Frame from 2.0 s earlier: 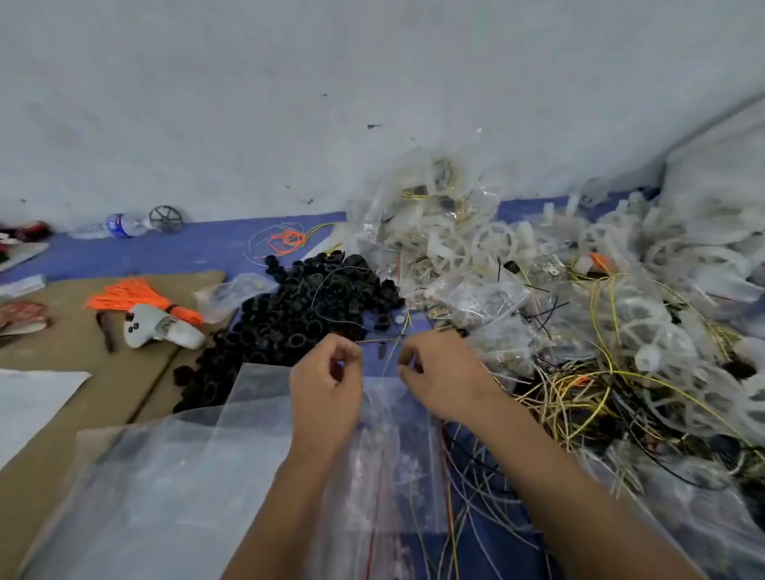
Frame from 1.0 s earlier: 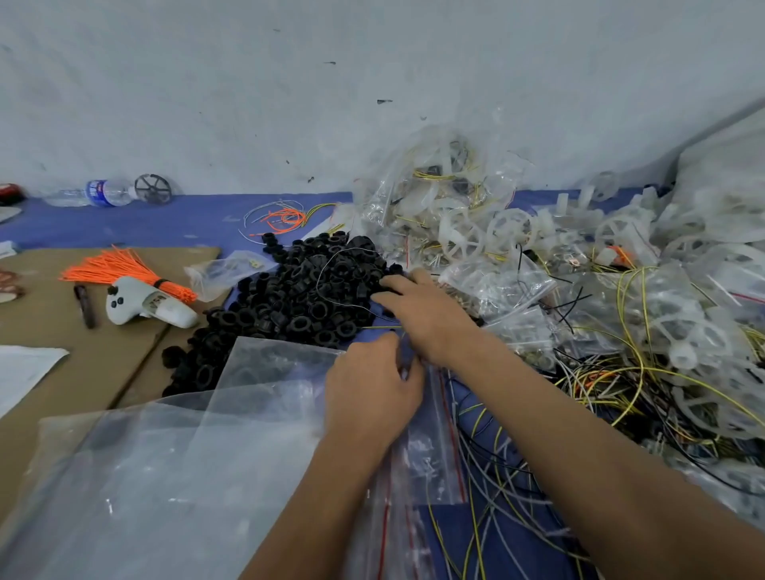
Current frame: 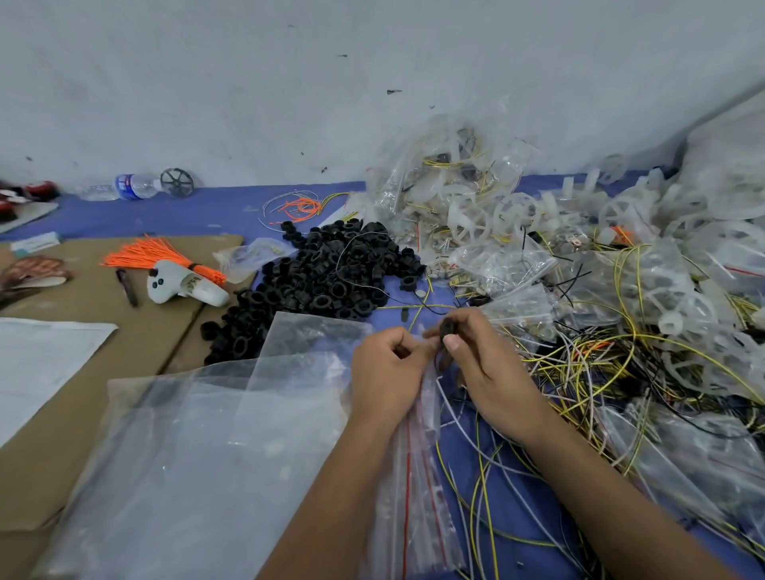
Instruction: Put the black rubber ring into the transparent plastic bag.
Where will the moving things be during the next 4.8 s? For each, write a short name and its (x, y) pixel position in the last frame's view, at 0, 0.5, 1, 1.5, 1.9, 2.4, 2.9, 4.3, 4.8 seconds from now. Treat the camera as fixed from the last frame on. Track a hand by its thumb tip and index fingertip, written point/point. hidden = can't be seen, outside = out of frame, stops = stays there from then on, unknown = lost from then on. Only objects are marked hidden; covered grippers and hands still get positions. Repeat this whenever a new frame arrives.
transparent zip bag with red seal: (335, 380) (343, 375) (342, 382) (347, 372) (334, 352) (324, 342) (324, 361) (338, 357) (336, 357)
black rubber ring: (448, 329) (455, 325) (465, 319) (444, 342) (400, 360) (335, 385) (315, 393) stops
left hand: (435, 335)/(418, 364) (426, 339)/(433, 354) (414, 324)/(412, 344) (423, 311)/(421, 333) (448, 310)/(444, 333) (430, 306)/(431, 326) (401, 300)/(406, 317) (450, 338)/(433, 345) (420, 334)/(419, 339)
right hand: (447, 335)/(439, 330) (454, 332)/(440, 324) (463, 320)/(456, 322) (433, 354)/(441, 331) (423, 345)/(408, 354) (398, 327)/(383, 343) (392, 319)/(382, 331) (467, 295)/(456, 284) (476, 293)/(471, 292)

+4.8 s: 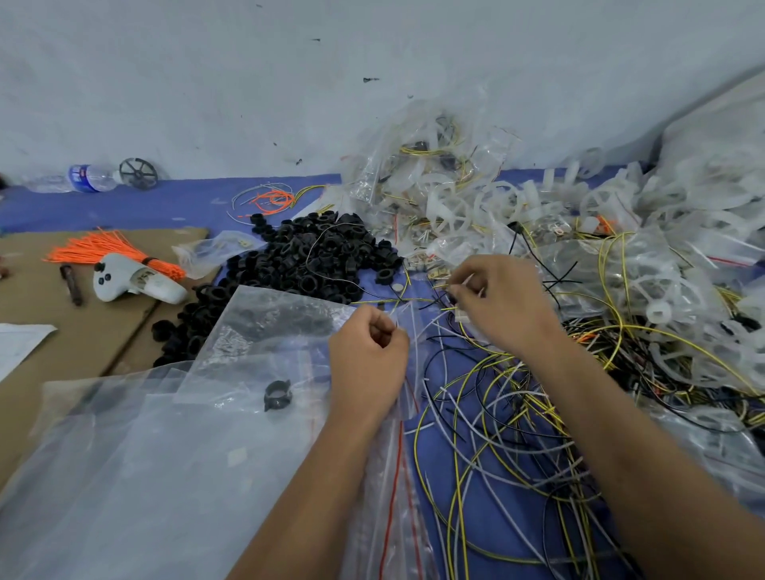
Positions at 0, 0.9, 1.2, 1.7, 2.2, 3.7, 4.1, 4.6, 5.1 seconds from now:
transparent zip bag with red seal: (301, 356) (299, 355) (299, 355) (300, 355) (299, 355) (292, 367) (283, 369) (286, 363) (281, 368)
small clear packet of hardware: hidden (459, 262) (425, 298) (498, 286) (474, 262) (407, 314) (452, 297) (392, 325) (377, 306)
left hand: (395, 331)/(394, 335) (395, 327)/(395, 337) (386, 322)/(387, 331) (381, 316)/(382, 331) (382, 318)/(383, 332) (399, 347)/(401, 353) (362, 315)/(368, 318) (347, 301)/(353, 309) (353, 305)/(359, 309)
right hand: (454, 285)/(449, 285) (472, 254)/(468, 263) (447, 284)/(449, 297) (491, 281)/(506, 266) (494, 256)/(488, 249) (423, 318)/(414, 300) (485, 289)/(469, 281) (436, 318)/(399, 314) (402, 303)/(380, 300)

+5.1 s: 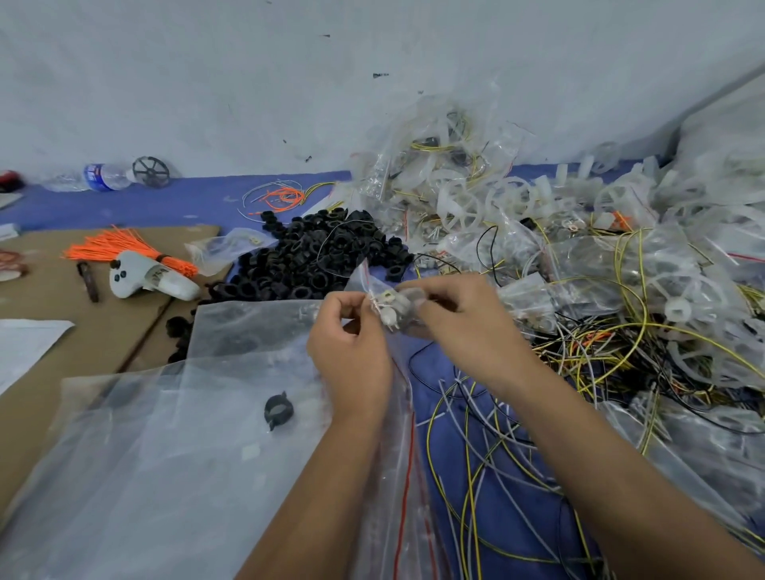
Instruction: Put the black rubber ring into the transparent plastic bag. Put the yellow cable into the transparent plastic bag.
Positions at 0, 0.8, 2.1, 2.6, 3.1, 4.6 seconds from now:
transparent zip bag with red seal: (293, 365) (302, 359) (312, 351) (333, 356) (321, 342) (321, 342)
small clear packet of hardware: (388, 303) (383, 305) (290, 362) stops
left hand: (365, 301)/(371, 306) (391, 324)/(392, 323) (403, 296)/(409, 299) (441, 297)/(446, 304) (557, 361)/(538, 341) (527, 344)/(523, 335)
right hand: (414, 300)/(392, 297) (418, 284)/(397, 294) (389, 282)/(368, 323) (519, 286)/(514, 300) (591, 351)/(561, 320) (553, 342)/(549, 318)

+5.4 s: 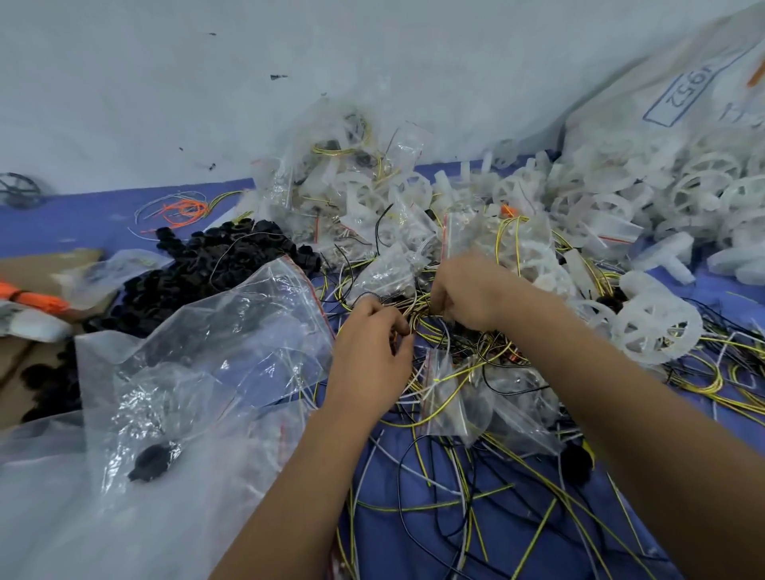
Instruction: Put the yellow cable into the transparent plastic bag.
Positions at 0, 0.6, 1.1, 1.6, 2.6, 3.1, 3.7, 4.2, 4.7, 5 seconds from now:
transparent zip bag with red seal: (209, 371) (209, 371) (209, 371) (209, 371) (208, 379) (208, 380) (207, 386) (207, 377) (205, 367) (204, 366)
coiled yellow cable: (421, 311) (425, 311) (426, 312) (434, 317) (363, 240) (338, 255) (348, 273) (359, 250) (325, 261) (316, 290)
left hand: (410, 333)/(407, 333) (410, 336)/(408, 335) (408, 335)/(409, 336) (432, 325)/(432, 288) (320, 322)/(284, 304) (309, 331)/(312, 346) (307, 336)/(296, 345) (302, 316)/(304, 321) (293, 288)/(294, 302) (276, 284)/(282, 287)
right hand: (452, 310)/(433, 309) (440, 315)/(457, 313) (440, 331)/(464, 322) (443, 319)/(430, 316) (395, 238)/(396, 237) (372, 246)/(369, 244) (377, 275)/(377, 271) (397, 261)/(398, 261) (349, 283)/(356, 280) (327, 298)/(335, 295)

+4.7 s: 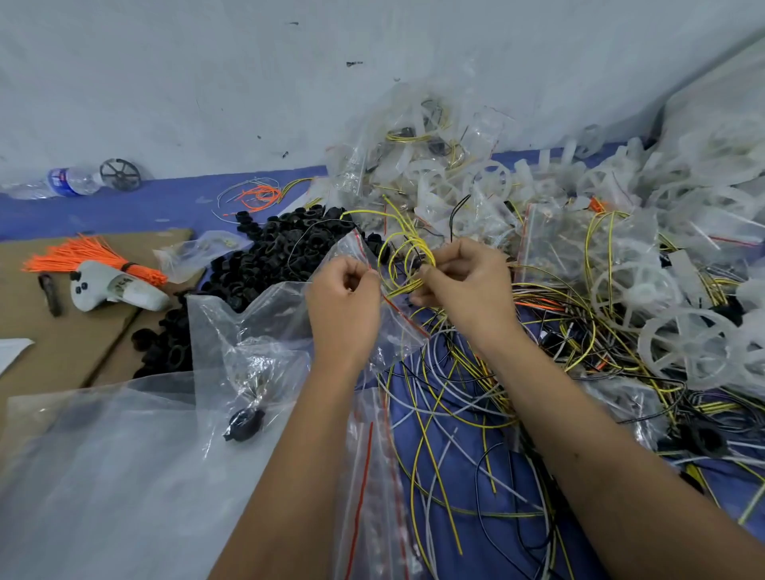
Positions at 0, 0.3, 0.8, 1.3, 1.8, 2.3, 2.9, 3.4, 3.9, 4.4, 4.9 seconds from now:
transparent zip bag with red seal: (289, 344) (289, 343) (284, 342) (281, 341) (282, 342) (282, 341) (313, 328) (328, 329) (332, 327) (342, 332) (328, 334)
black rubber ring: (245, 423) (245, 423) (245, 423) (245, 423) (245, 423) (245, 423) (258, 394) (269, 384) stops
small clear packet of hardware: (263, 372) (263, 372) (263, 372) (263, 372) (263, 372) (263, 372) (287, 351) (301, 350) (312, 343) stops
coiled yellow cable: (400, 249) (389, 277) (386, 259) (387, 253) (394, 257) (385, 272) (336, 302) (333, 340) (342, 341) stops
left hand: (369, 274)/(371, 287) (354, 269)/(360, 272) (335, 275)/(341, 277) (339, 272)/(343, 281) (336, 275)/(341, 281) (354, 268)/(354, 276) (421, 272)/(416, 281) (445, 280)/(441, 286) (412, 274)/(416, 283) (431, 302)/(430, 315) (409, 305)/(405, 289)
right hand: (423, 273)/(432, 270) (401, 286)/(409, 284) (417, 270)/(419, 266) (423, 259)/(423, 257) (429, 260)/(429, 261) (410, 274)/(406, 270) (403, 274)/(399, 278) (397, 292)/(396, 290) (408, 295)/(410, 319) (533, 268)/(510, 271) (501, 289)/(489, 288)

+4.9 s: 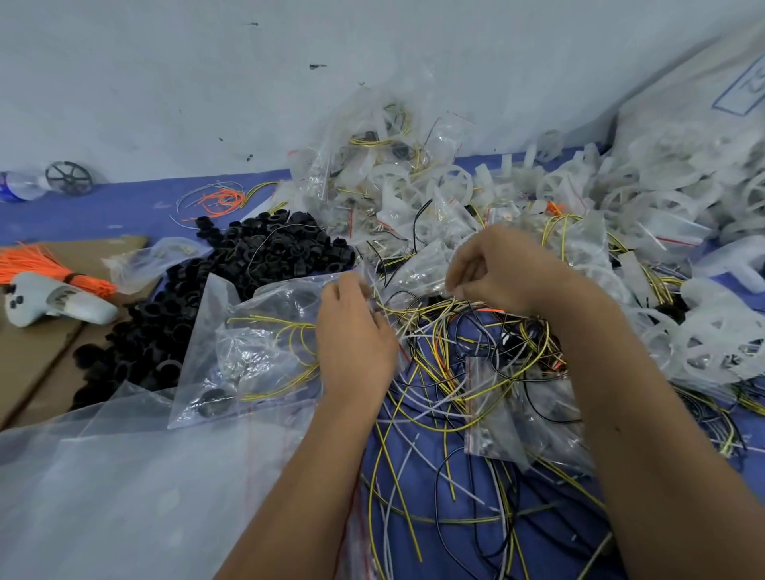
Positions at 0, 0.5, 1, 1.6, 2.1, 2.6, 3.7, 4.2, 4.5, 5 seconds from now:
transparent zip bag with red seal: (285, 344) (284, 346) (282, 346) (277, 345) (277, 345) (277, 345) (277, 345) (277, 345) (277, 345) (254, 351)
bunch of yellow, white, black and orange wires: (460, 326) (460, 326) (460, 326) (460, 326) (465, 323) (446, 300) (455, 284) (449, 147) (429, 256) (450, 255)
left hand: (371, 310)/(367, 295) (377, 310)/(380, 301) (380, 311)/(381, 303) (451, 340)/(454, 315) (440, 330)/(428, 330) (423, 306)/(409, 319) (420, 272)/(418, 318) (411, 279)/(399, 278) (385, 281)/(380, 273) (362, 315)/(330, 306)
right hand: (462, 292)/(450, 292) (415, 380)/(449, 341) (423, 369)/(435, 361) (496, 287)/(472, 283) (480, 327)/(489, 326) (451, 298)/(444, 300) (431, 312)/(454, 342) (472, 168)/(474, 209) (451, 266)/(461, 299) (508, 272)/(509, 281)

